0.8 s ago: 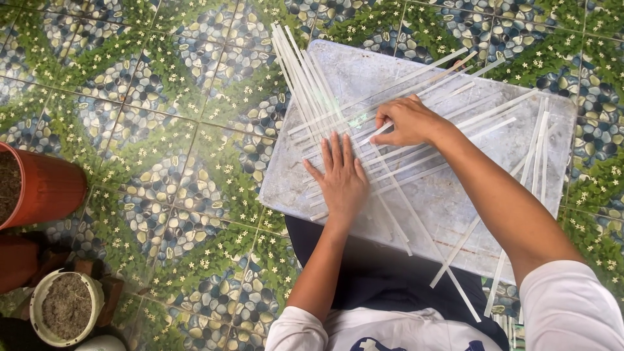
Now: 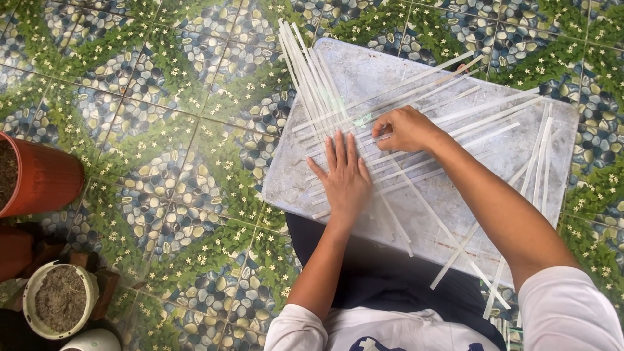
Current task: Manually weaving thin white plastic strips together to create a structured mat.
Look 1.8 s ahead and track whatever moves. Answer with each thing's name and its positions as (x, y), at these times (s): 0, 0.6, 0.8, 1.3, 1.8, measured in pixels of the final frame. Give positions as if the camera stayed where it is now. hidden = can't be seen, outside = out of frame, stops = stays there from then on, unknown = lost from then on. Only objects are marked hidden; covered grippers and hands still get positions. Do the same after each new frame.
thin white plastic strip: (452, 117) (468, 116) (471, 129) stops

